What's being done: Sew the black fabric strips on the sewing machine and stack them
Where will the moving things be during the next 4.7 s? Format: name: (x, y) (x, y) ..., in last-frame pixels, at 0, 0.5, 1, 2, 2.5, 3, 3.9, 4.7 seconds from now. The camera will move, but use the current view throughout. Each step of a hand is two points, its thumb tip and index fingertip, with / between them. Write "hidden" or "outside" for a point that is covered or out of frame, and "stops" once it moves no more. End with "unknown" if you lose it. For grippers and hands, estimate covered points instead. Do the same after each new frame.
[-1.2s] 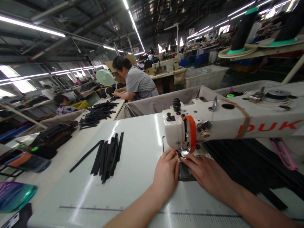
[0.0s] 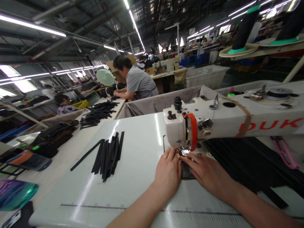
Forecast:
black fabric strip: (183, 161) (180, 157) (177, 157) (191, 192) (192, 191) (189, 184) (181, 161) (182, 163)
left hand: (179, 160)/(183, 158) (175, 156)/(181, 152) (173, 155)/(174, 159) (181, 171)/(182, 156) (179, 169)/(183, 158) (179, 165)/(184, 158) (178, 164)/(184, 159) (180, 161)/(183, 164)
right hand: (193, 164)/(182, 160) (193, 164)/(182, 159) (188, 175)/(177, 164) (186, 175)/(181, 164) (186, 171)/(180, 163) (189, 168)/(181, 161) (189, 169)/(182, 165) (188, 168)/(182, 162)

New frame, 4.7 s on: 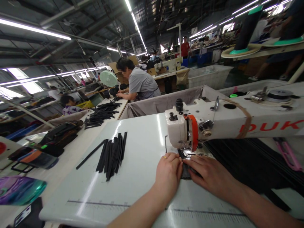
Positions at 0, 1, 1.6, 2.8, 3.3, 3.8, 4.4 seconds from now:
black fabric strip: (184, 163) hidden (146, 153) stops
black fabric strip: hidden (211, 147) (201, 179) (187, 177) (188, 177) (184, 165) (183, 160)
left hand: (182, 162)/(185, 165) (185, 157)/(181, 151) (187, 163)/(186, 162) (182, 161)/(185, 164) (182, 159)/(185, 164) (180, 159)/(186, 163) (181, 160)/(186, 161)
right hand: (190, 168)/(184, 163) (217, 151)/(218, 148) (202, 190)/(207, 196) (200, 183)/(182, 175) (199, 181)/(181, 172) (197, 177)/(188, 179) (194, 164)/(183, 158)

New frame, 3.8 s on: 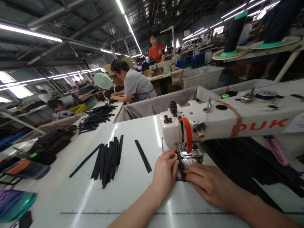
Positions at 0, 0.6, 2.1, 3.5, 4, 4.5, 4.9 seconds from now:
black fabric strip: (181, 166) (180, 162) (181, 163) (177, 154) (167, 192) (190, 195) (188, 194)
left hand: (177, 160)/(182, 164) (178, 161)/(183, 163) (178, 161)/(183, 163) (169, 147)/(172, 146) (174, 167)/(180, 167) (181, 173)/(184, 162) (181, 173)/(183, 162)
right hand: (194, 178)/(186, 180) (191, 165)/(180, 159) (189, 167)/(180, 162) (191, 167)/(179, 161) (185, 187)/(177, 170) (186, 177)/(179, 163) (184, 175)/(179, 163)

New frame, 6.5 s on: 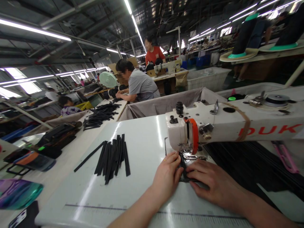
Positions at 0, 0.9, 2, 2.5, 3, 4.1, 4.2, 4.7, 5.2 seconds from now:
black fabric strip: (184, 166) (184, 166) hidden (142, 150) stops
black fabric strip: hidden hidden (207, 152) (194, 171) (182, 172) (190, 192) stops
left hand: (182, 168)/(185, 162) (181, 167)/(187, 166) (182, 163)/(177, 150) (198, 173)/(193, 168) (177, 163)/(178, 154) (183, 164)/(185, 168) (185, 166)/(185, 163) (181, 165)/(185, 171) (182, 164)/(185, 172)
right hand: (192, 179)/(186, 179) (191, 172)/(183, 164) (208, 157)/(208, 152) unknown

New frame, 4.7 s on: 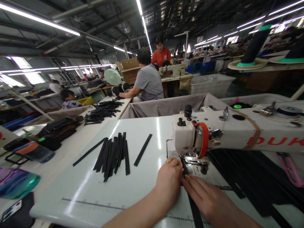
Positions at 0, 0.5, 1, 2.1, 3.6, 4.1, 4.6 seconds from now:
black fabric strip: (191, 198) (192, 199) (193, 196) (184, 170) (184, 169) (176, 159) (169, 151)
left hand: (182, 168)/(186, 175) (183, 168)/(186, 176) (182, 166)/(185, 176) (182, 167)/(186, 171) (180, 162)/(186, 168) (168, 153)/(173, 148) (167, 154)/(169, 157)
right hand: (199, 192)/(182, 183) (198, 193)/(183, 183) (200, 191)/(183, 181) (196, 180)/(184, 176) unknown

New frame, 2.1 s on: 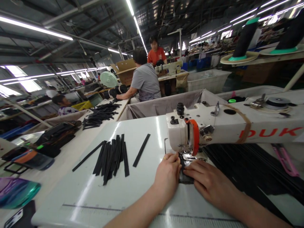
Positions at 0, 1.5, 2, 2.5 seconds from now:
black fabric strip: (182, 167) (183, 166) (174, 157) (167, 149)
left hand: (180, 164)/(184, 168) (178, 160)/(185, 165) (166, 152)/(171, 147) (165, 153)/(167, 156)

